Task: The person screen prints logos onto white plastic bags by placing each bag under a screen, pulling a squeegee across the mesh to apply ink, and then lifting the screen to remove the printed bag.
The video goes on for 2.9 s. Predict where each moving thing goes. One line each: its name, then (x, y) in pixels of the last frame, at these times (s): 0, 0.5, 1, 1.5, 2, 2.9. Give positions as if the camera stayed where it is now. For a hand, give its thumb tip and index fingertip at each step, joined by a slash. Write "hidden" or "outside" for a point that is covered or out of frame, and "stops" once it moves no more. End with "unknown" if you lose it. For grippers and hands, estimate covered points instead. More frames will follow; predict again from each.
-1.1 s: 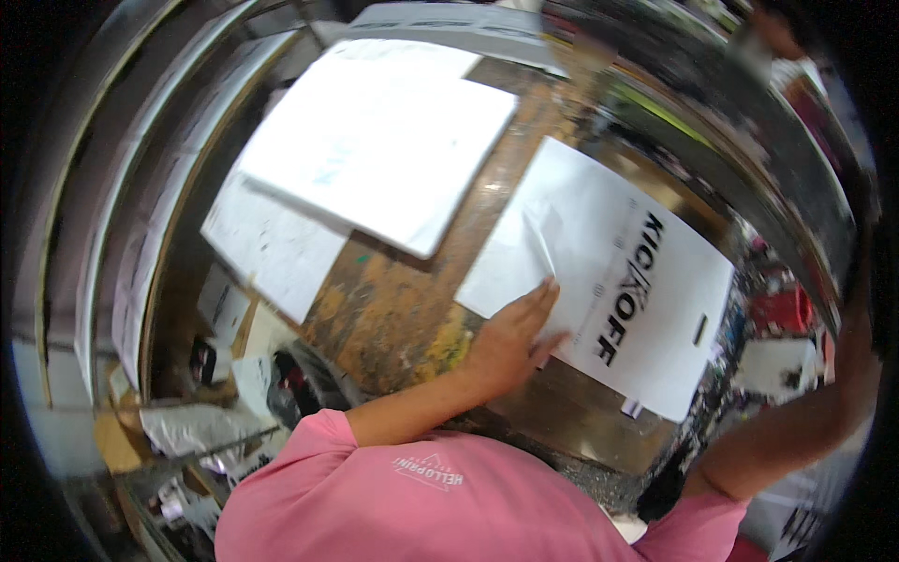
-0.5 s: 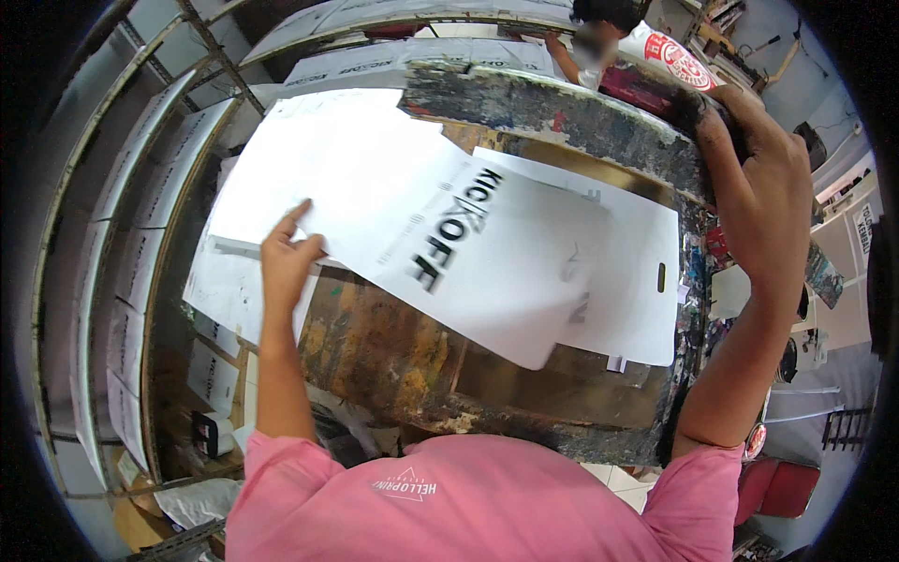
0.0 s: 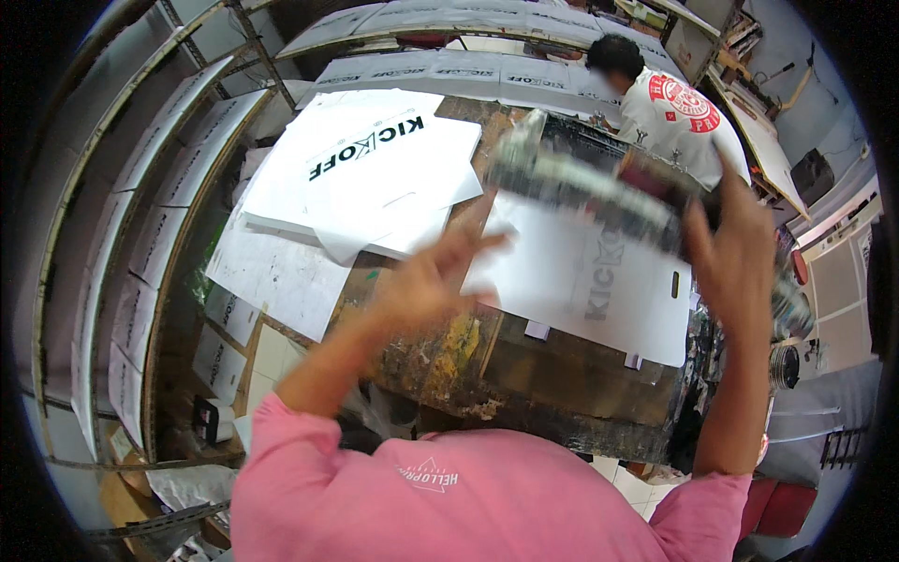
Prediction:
white KICKOFF plastic bag: (583, 277) (583, 277) (583, 277) (583, 277) (583, 277) (511, 249)
ink-stained printing screen frame: (625, 200) (590, 253) (589, 271) (603, 265) (646, 218) (616, 98)
wooden squeegee: (671, 185) (608, 180) (598, 253) (595, 342) (663, 189) (700, 88)
left hand: (485, 286)/(478, 210) (432, 328)/(472, 349) (422, 327)/(462, 357) (432, 320)/(470, 334) (532, 330)/(501, 273) (387, 237)/(369, 213)
right hand: (691, 205)/(711, 161) (602, 184)/(600, 168) (579, 261)/(590, 244) (573, 349)/(592, 332) (679, 216)/(703, 197) (735, 114)/(726, 104)

